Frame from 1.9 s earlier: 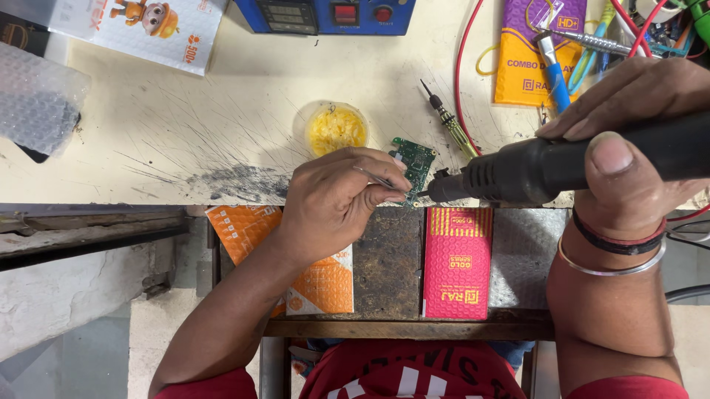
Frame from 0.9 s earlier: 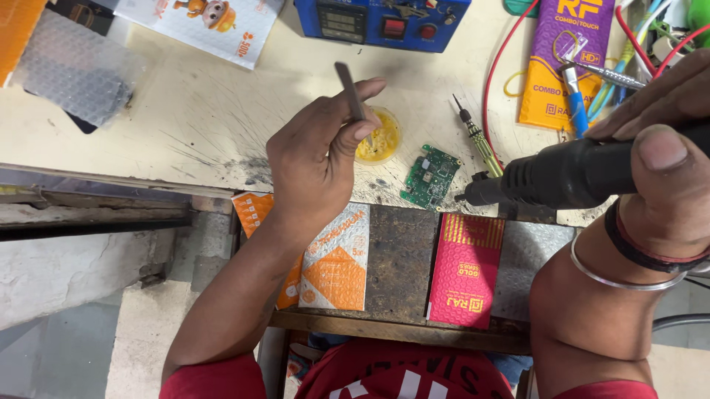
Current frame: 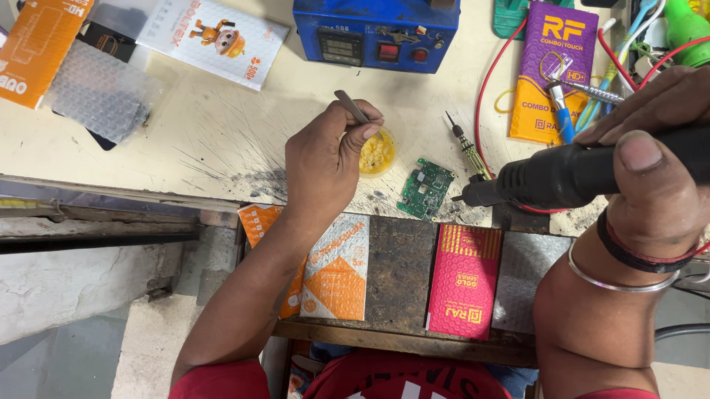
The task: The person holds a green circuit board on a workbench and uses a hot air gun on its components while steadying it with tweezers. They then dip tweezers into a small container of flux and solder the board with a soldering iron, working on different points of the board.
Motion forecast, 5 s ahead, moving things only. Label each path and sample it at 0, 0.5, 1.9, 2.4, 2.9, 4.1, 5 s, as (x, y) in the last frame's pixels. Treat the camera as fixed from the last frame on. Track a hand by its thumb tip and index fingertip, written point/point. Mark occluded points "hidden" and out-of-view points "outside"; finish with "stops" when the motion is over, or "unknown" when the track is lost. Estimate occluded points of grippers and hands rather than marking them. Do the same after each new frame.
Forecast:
metal tweezers: (357, 113) (347, 113) (340, 113) (389, 146) (411, 167) stops
black handheld soldering tool: (588, 173) (589, 173) (588, 170) (573, 152) (562, 145) (565, 133) (564, 131)
left hand: (377, 122)/(370, 117) (370, 119)/(365, 112) (366, 119)/(359, 114) (407, 158)/(406, 154) (428, 179)/(419, 176) stops
right hand: (621, 152)/(619, 159) (629, 149)/(624, 157) (630, 147)/(622, 156) (626, 122)/(610, 130) (574, 116)/(580, 124) (540, 111)/(552, 119) (533, 114)/(551, 119)

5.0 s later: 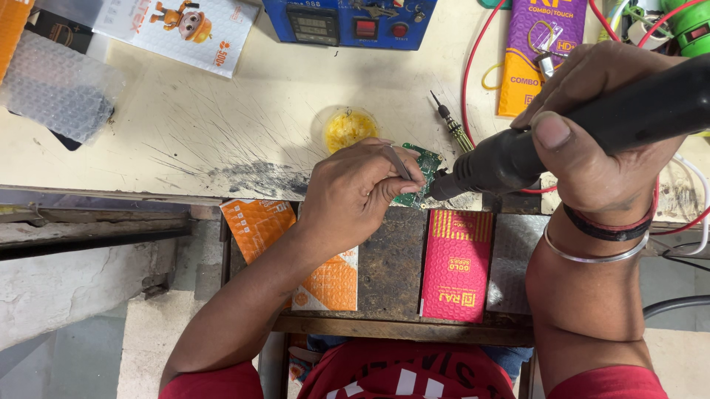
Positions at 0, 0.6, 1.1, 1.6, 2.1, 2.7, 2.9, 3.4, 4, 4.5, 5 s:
metal tweezers: (401, 167) (396, 172) (394, 170) (392, 173) (391, 173) (391, 172) (391, 172) (389, 172) (386, 169) (384, 168) (374, 163)
left hand: (419, 185)/(408, 180) (415, 187)/(408, 179) (416, 188)/(407, 180) (412, 191)/(404, 178) (411, 192)/(401, 180) (409, 193)/(400, 181) (409, 193)/(399, 179) (410, 191)/(402, 179) (410, 190)/(404, 175) (407, 187)/(400, 178) (398, 179)/(392, 168)

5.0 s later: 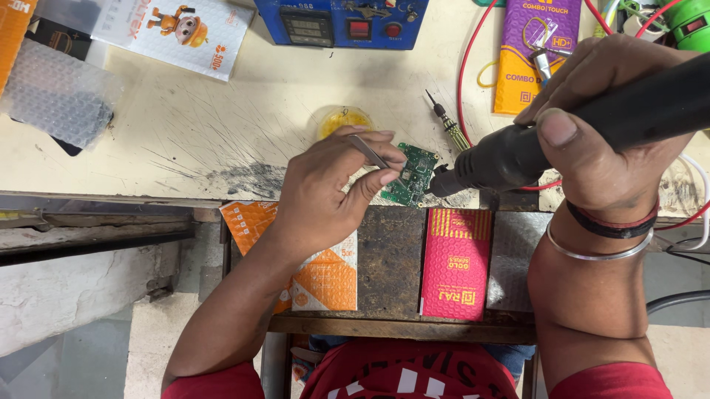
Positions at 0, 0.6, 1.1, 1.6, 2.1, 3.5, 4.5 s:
small green circuit board: (409, 174) (406, 173) (406, 174) (390, 175) (402, 174) (401, 141) (401, 109)
metal tweezers: (375, 158) (369, 150) (374, 149) (364, 147) (376, 157) (374, 110) (372, 66)
black handheld soldering tool: (571, 132) (573, 127) (561, 108) (557, 87) (567, 92) (643, 15) outside
left hand: (400, 174)/(393, 164) (391, 162)/(382, 155) (396, 166)/(387, 160) (391, 166)/(385, 158) (393, 176)/(386, 174) (401, 123)/(389, 121) (400, 80)/(392, 71)
right hand: (546, 117)/(558, 121) (552, 108)/(568, 117) (516, 98)/(544, 112) (530, 65)/(555, 69) (577, 60)/(596, 63) outside/(675, 2) outside

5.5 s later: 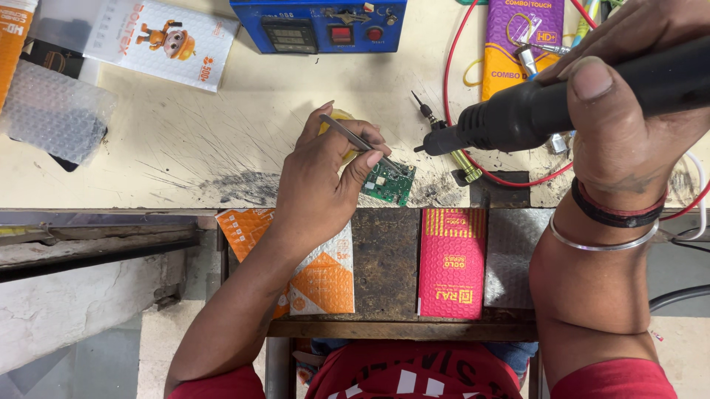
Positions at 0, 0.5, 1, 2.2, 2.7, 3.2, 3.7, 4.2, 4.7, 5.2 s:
black handheld soldering tool: (571, 106) (566, 112) (559, 116) (552, 119) (556, 123) (541, 122) stops
left hand: (386, 151)/(373, 144) (385, 151)/(372, 149) (383, 152)/(374, 151) (383, 155)/(374, 151) (385, 159)/(376, 152) (380, 158)/(372, 152) (379, 163)/(370, 160) stops
right hand: (565, 76)/(585, 89) (548, 88)/(573, 98) (530, 98)/(552, 104) (518, 103)/(542, 110) (523, 104)/(547, 112) (514, 107)/(536, 110) (506, 109)/(527, 114) (510, 109)/(532, 116) (504, 111)/(530, 115) (511, 113)/(532, 116)

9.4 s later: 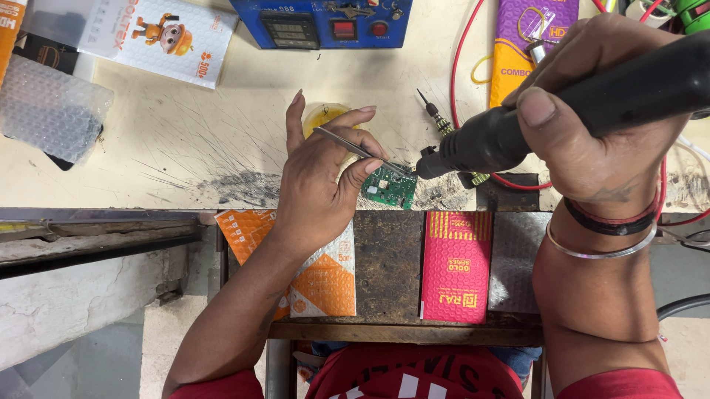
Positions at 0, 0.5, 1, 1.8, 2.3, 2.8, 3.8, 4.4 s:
black handheld soldering tool: (561, 114) (558, 116) (561, 115) (561, 116) (562, 116) (562, 116) (552, 126) (549, 129)
right hand: (524, 93)/(549, 105) (525, 98)/(547, 107) (527, 97)/(549, 107) (525, 95)/(551, 106) (528, 99)/(553, 106) (527, 99)/(552, 107) (520, 108)/(544, 118) (518, 114)/(542, 120)

